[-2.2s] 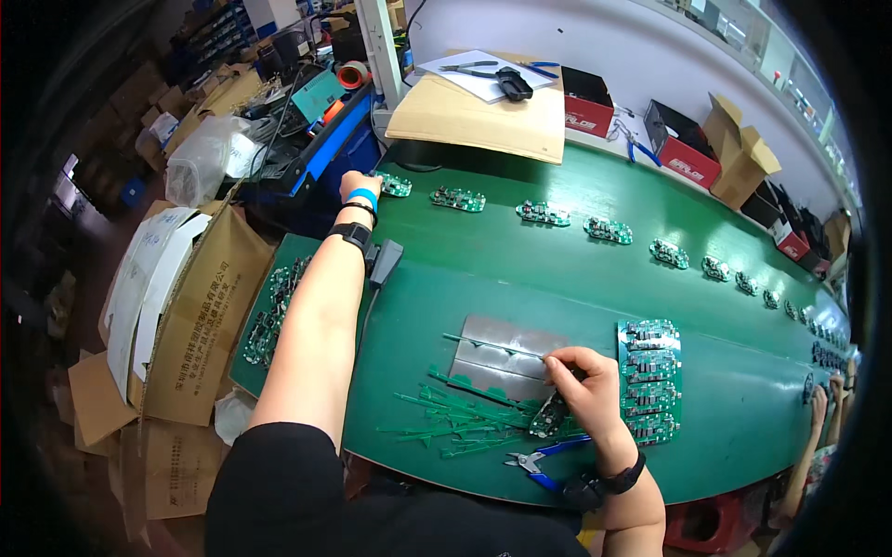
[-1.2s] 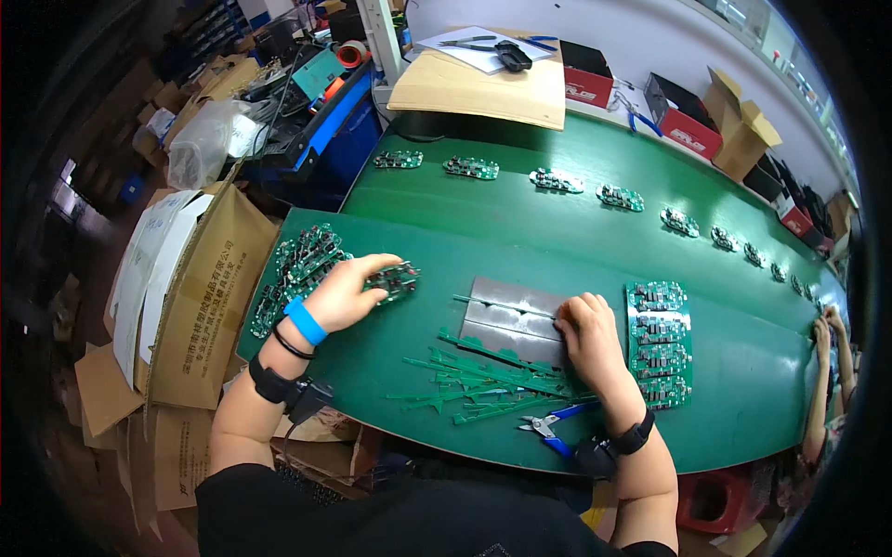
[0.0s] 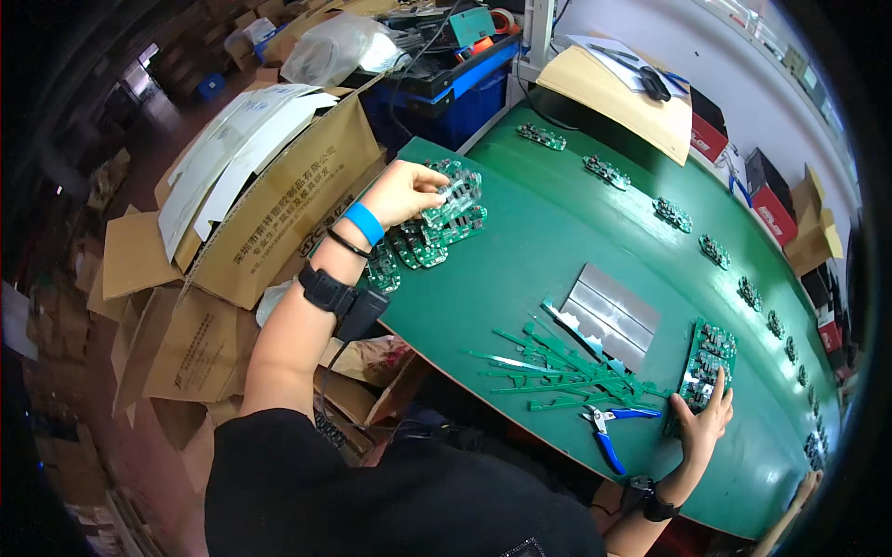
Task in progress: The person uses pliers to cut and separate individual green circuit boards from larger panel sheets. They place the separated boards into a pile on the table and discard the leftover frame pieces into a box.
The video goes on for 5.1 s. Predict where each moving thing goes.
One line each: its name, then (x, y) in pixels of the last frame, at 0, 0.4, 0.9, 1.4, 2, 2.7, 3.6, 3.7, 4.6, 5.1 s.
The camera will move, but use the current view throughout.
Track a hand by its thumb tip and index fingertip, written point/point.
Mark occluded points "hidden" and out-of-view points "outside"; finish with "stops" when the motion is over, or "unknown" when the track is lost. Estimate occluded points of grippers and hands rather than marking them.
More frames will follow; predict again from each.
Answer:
blue-handled cutting pliers: (606, 422) (606, 422) (606, 422) (606, 422) (606, 422) (606, 422) (706, 361) (702, 347) (650, 332) (653, 337)
green four-board circuit panel: (708, 373) (708, 374) (710, 378) (716, 387) (716, 383) (709, 383) (602, 329) (601, 330) (598, 350) (602, 352)
bunch of green frame strips: (571, 368) (571, 368) (571, 368) (615, 376) (605, 373) (645, 382) stops
left hand: (443, 201)/(447, 184) (445, 193)/(447, 185) (574, 417)/(603, 379) (561, 389)/(608, 362) (584, 405)/(606, 386) (668, 336)/(686, 342) (551, 272)/(593, 290) (558, 276)/(600, 297) (562, 318)/(585, 313) (564, 323)/(585, 318)
right hand: (675, 404)/(724, 369) (684, 399)/(731, 369) (685, 399)/(730, 366) (680, 413)/(731, 376) (689, 413)/(722, 380) (700, 440)/(704, 374) (706, 391)/(688, 361) (712, 369)/(686, 346) (652, 368)/(667, 313) (653, 374)/(669, 318)

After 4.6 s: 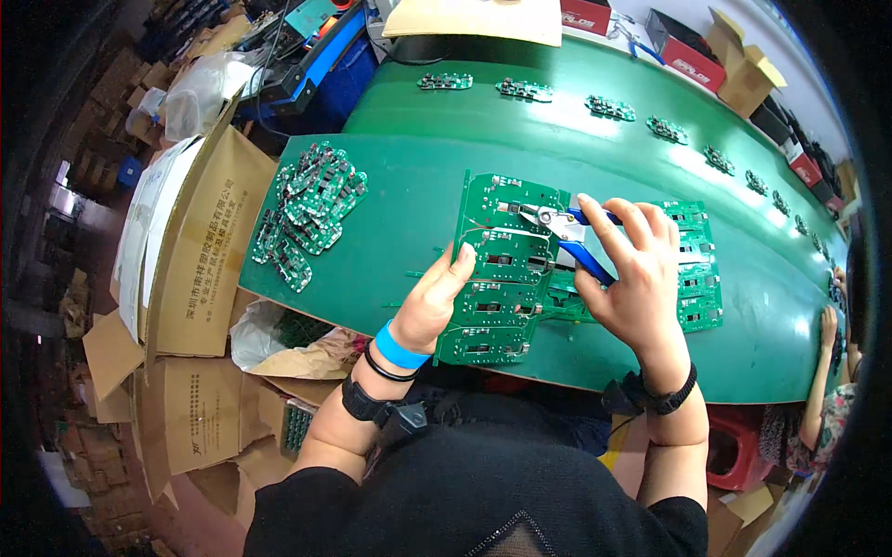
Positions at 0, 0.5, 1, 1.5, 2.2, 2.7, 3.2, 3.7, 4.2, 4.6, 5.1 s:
blue-handled cutting pliers: (564, 228) (570, 234) (570, 235) (572, 236) (583, 250) (565, 263) (551, 252) (548, 254) (546, 250) (578, 241) (565, 245)
green four-board circuit panel: (503, 270) (508, 271) (508, 273) (510, 273) (471, 266) (474, 259) (501, 254) (503, 253) (501, 251) (481, 256) (473, 251)
left hand: (467, 245)/(498, 230) (472, 250)/(501, 235) (472, 253)/(496, 239) (475, 253)/(500, 239) (419, 222)/(485, 215) (418, 221)/(484, 209) (447, 218)/(509, 221) (451, 218)/(506, 218) (450, 214)/(506, 214) (422, 216)/(492, 218) (418, 217)/(484, 203)
right hand: (597, 267)/(587, 200) (601, 273)/(592, 205) (591, 274)/(592, 206) (590, 280)/(591, 212) (602, 282)/(604, 232) (582, 295)/(583, 239) (574, 293)/(574, 227) (573, 293)/(572, 227) (573, 288)/(569, 224) (596, 278)/(600, 224) (582, 280)/(588, 228)

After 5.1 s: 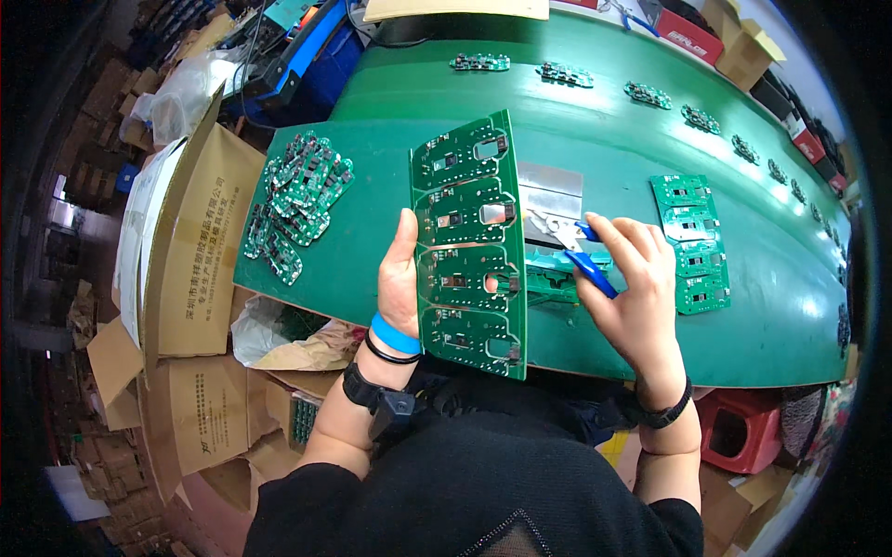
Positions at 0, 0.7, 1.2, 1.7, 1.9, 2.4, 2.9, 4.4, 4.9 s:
blue-handled cutting pliers: (573, 238) (540, 266) (541, 262) (588, 234) (567, 233) (598, 229) (536, 287) (567, 235) (598, 318)
green four-board circuit panel: (470, 244) (488, 221) (486, 217) (467, 226) (462, 236) (466, 213) (474, 198) (469, 238) (478, 245)
left hand: (408, 207)/(481, 190) (423, 180)/(488, 172) (422, 178)/(492, 173) (395, 188)/(480, 184) (401, 200)/(475, 190) (392, 179)/(479, 172) (400, 152)/(484, 146) (406, 200)/(481, 188) (413, 194)/(497, 190)
right hand: (591, 275)/(598, 219) (573, 308)/(565, 235) (574, 301)/(563, 234) (607, 272)/(610, 216) (589, 269)/(591, 215) (612, 267)/(622, 203) (573, 323)/(558, 251) (591, 271)/(594, 207) (608, 342)/(614, 282)

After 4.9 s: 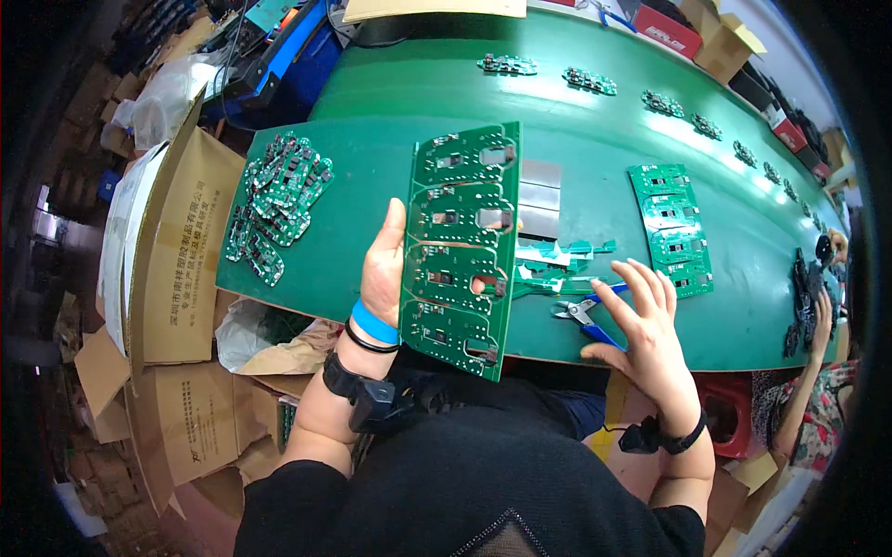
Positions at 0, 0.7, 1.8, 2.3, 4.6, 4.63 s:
green four-board circuit panel: (461, 248) (467, 107) (508, 142) (508, 152) hidden hidden
left hand: (396, 197)/(481, 192) (461, 119)/(475, 83) (519, 121)/(512, 96) (522, 147)/(516, 125) (459, 114)/(453, 119) (456, 108)/(450, 113)
right hand: (594, 343)/(601, 284) (532, 275)/(543, 272) (525, 267)/(519, 264) (575, 203)/(583, 205) (503, 120)/(512, 121) (506, 120)/(514, 121)

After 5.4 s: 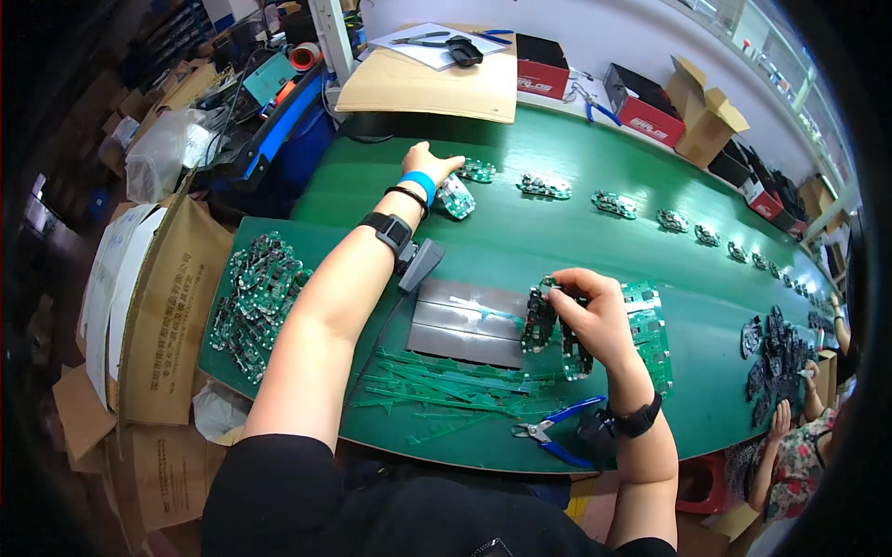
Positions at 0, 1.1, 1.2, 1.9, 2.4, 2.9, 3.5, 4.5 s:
blue-handled cutting pliers: (546, 433) (546, 433) (546, 433) (546, 433) (546, 433) (546, 433) (546, 433) (583, 400)
green four-board circuit panel: (647, 337) (647, 337) (647, 337) (647, 337) (647, 337) (634, 337) (644, 335) (411, 356)
small green circuit board: (474, 170) (478, 189) stops
small green circuit board: (453, 196) (396, 182) stops
small green circuit board: (538, 316) (472, 205) (399, 144) (345, 161) (337, 176) stops
small green circuit board: (576, 348) (579, 354) (583, 362) (592, 372) (542, 360) (307, 303) hidden hidden
thin green frame strip: (484, 309) (508, 316) (506, 316) (504, 317) hidden hidden hidden hidden
left hand: (451, 156)/(430, 150) (480, 202)/(487, 173) (407, 140)/(401, 123) (337, 151)/(321, 159) (524, 334)/(527, 282) (304, 313)/(308, 282) (361, 336)/(364, 327) (364, 308)/(434, 312)
right hand: (551, 294)/(550, 283) (568, 301)/(568, 278) (561, 316)/(560, 297) (556, 347)/(562, 336) (543, 326)/(544, 306) (636, 357)/(653, 321) (618, 375)/(665, 316) (581, 421)/(583, 383)

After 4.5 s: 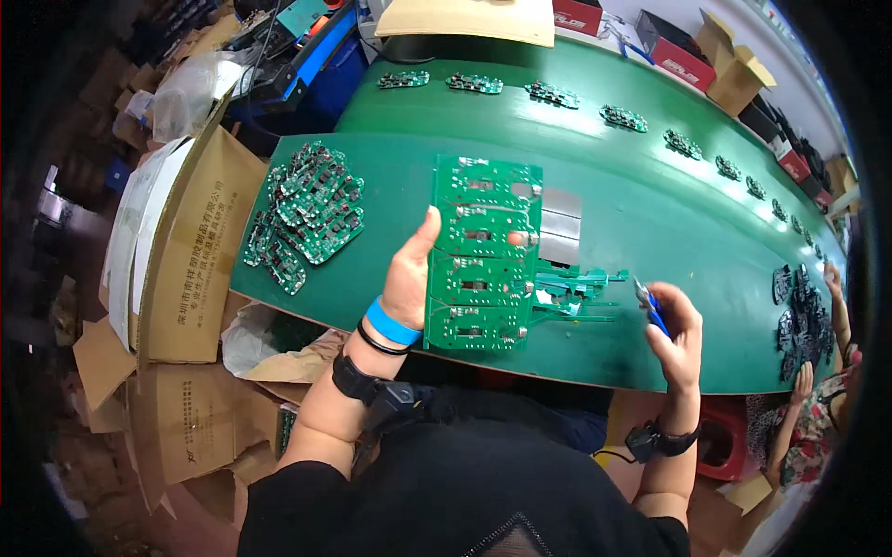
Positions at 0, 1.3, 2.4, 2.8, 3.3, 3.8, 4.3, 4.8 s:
blue-handled cutting pliers: (651, 306) (559, 236) (577, 239) (527, 250) (528, 246) (563, 232) (556, 231) (515, 265)
green four-board circuit panel: (482, 255) (498, 272) (460, 255) (480, 253) (481, 247) (459, 253) (461, 246) (465, 222)
left hand: (432, 204)/(505, 209) (457, 234)/(505, 221) (395, 215)/(468, 205) (423, 210)/(488, 210) (424, 205)/(490, 203) (399, 209)/(470, 202) (398, 204)/(470, 191) (403, 182)/(467, 173)
right hand: (647, 331)/(647, 293) (582, 268)/(581, 210) (587, 267)/(597, 218) (550, 285)/(549, 224) (554, 279)/(548, 221) (578, 265)/(582, 219) (571, 259)/(578, 212) (548, 293)/(536, 237)

